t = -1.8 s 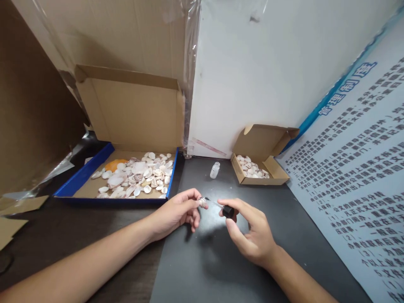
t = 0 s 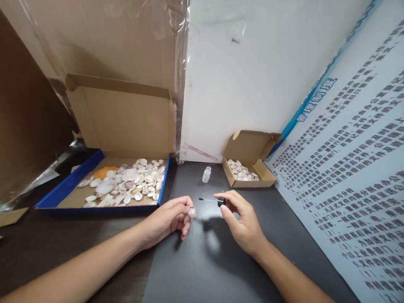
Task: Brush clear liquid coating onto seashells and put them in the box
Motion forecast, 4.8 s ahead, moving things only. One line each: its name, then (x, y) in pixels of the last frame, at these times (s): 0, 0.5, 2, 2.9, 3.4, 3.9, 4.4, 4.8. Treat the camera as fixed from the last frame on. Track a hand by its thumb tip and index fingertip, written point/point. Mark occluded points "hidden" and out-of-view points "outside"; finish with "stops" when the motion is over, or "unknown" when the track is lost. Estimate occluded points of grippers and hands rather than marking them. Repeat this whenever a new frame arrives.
black bottle cap with brush: (216, 201) (215, 202) (217, 164) (223, 166) (227, 167) (222, 166) (217, 166) (215, 166)
small clear bottle: (206, 174) (206, 174) (211, 176) (217, 179) stops
left hand: (194, 211)/(191, 213) (193, 215)/(192, 210) (215, 180)/(213, 177) (222, 186)/(214, 187) (222, 184)/(213, 186) (221, 185)/(213, 187) (220, 186)/(214, 186) (220, 187)/(218, 182)
right hand: (222, 207)/(213, 199) (221, 207)/(212, 199) (216, 165)/(212, 162) (216, 164)/(223, 171) (228, 166)/(223, 169) (220, 162)/(221, 162) (217, 164)/(212, 164) (215, 168)/(211, 167)

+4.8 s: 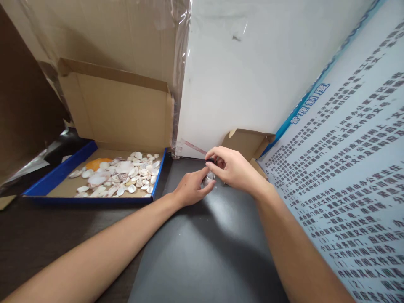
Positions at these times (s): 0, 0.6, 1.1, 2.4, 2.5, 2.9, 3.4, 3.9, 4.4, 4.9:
black bottle cap with brush: (210, 162) (218, 163) (221, 160) (232, 156) (229, 159) (218, 165) (216, 169) (219, 167) (221, 165) (236, 157)
small clear bottle: (210, 177) (209, 173) (203, 171) (208, 175) stops
left hand: (214, 182)/(212, 178) (214, 179)/(206, 180) (208, 175)/(202, 177) (213, 179)/(208, 178) (213, 179)/(207, 179) (213, 179)/(208, 178) (211, 178)/(207, 178) (213, 177)/(206, 177) (215, 179)/(209, 177) (214, 178)/(210, 178)
right hand: (209, 164)/(206, 162) (215, 160)/(221, 162) (221, 162)/(227, 160) (234, 158)/(233, 153) (231, 161)/(230, 157) (220, 168)/(215, 166) (218, 172)/(215, 170) (217, 170)/(219, 167) (220, 166)/(222, 166) (235, 158)/(235, 156)

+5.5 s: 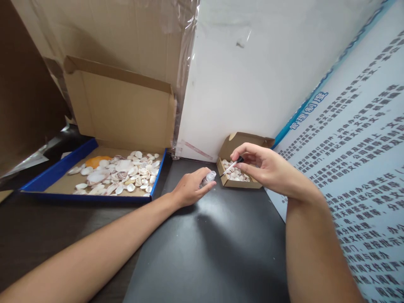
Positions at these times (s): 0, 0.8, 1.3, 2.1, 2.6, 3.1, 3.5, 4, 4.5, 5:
black bottle cap with brush: (235, 163) (219, 164) (216, 164) (219, 167) (219, 165) (225, 155) (229, 154) (231, 156) (221, 173) (205, 194)
small clear bottle: (210, 177) (210, 178) (209, 177) (209, 176) (209, 176) (205, 174) (199, 166) stops
left hand: (214, 183)/(209, 182) (213, 183)/(209, 181) (213, 182)/(208, 180) (214, 181)/(207, 180) (214, 182)/(208, 179) (210, 179)/(204, 179) (202, 169)/(199, 168) (201, 170)/(196, 165) (187, 197)/(187, 190) (189, 195)/(183, 197)
right hand: (234, 164)/(233, 162) (218, 161)/(218, 159) (212, 162)/(216, 163) (215, 160)/(225, 164) (217, 161)/(222, 163) (225, 152)/(223, 149) (232, 150)/(227, 147) (233, 153)/(227, 152) (225, 170)/(224, 171) (207, 195)/(206, 191)

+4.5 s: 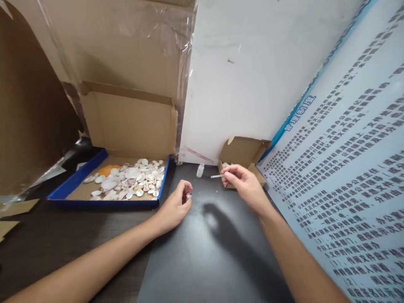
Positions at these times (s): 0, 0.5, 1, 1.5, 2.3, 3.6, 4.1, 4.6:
black bottle cap with brush: (222, 175) (209, 196) (208, 198) (207, 201) stops
left hand: (192, 199)/(192, 192) (193, 197)/(189, 199) (194, 201)/(188, 203) stops
right hand: (226, 172)/(224, 173) (210, 196)/(209, 193) (209, 200)/(209, 198) (207, 203)/(207, 201) (208, 205)/(208, 203) stops

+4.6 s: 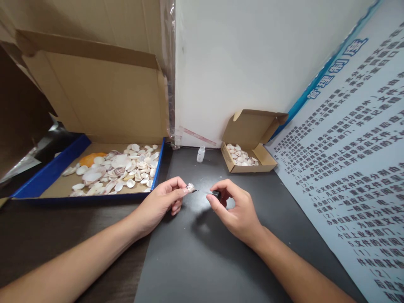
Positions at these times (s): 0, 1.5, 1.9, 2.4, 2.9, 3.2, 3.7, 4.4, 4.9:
right hand: (210, 197)/(212, 195) (212, 195)/(212, 195) (212, 195)/(212, 195) (210, 197)/(211, 194) (210, 195)/(211, 195) (214, 196)/(214, 198) (211, 196)/(214, 193) (211, 194)/(211, 195) (217, 189)/(219, 197)

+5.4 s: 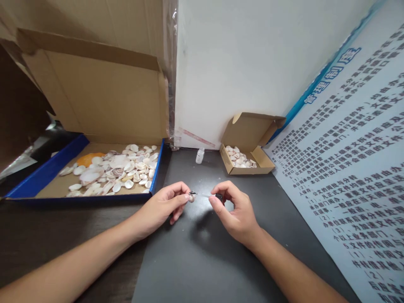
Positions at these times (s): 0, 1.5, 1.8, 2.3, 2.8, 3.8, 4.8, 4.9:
small ribbed seashell: (191, 198) (180, 188) (178, 186) (181, 187) (179, 186) (179, 185) (182, 188) (181, 189)
black bottle cap with brush: (211, 196) (200, 183) (197, 183) (195, 185) (194, 185) (197, 185) stops
left hand: (193, 194)/(188, 200) (182, 180)/(179, 189) (180, 179)/(180, 189) (182, 183)/(182, 188) stops
right hand: (211, 198)/(212, 197) (203, 181)/(201, 184) (197, 181)/(198, 185) (197, 183)/(194, 189) (194, 184)/(195, 190) (196, 186)/(197, 188) stops

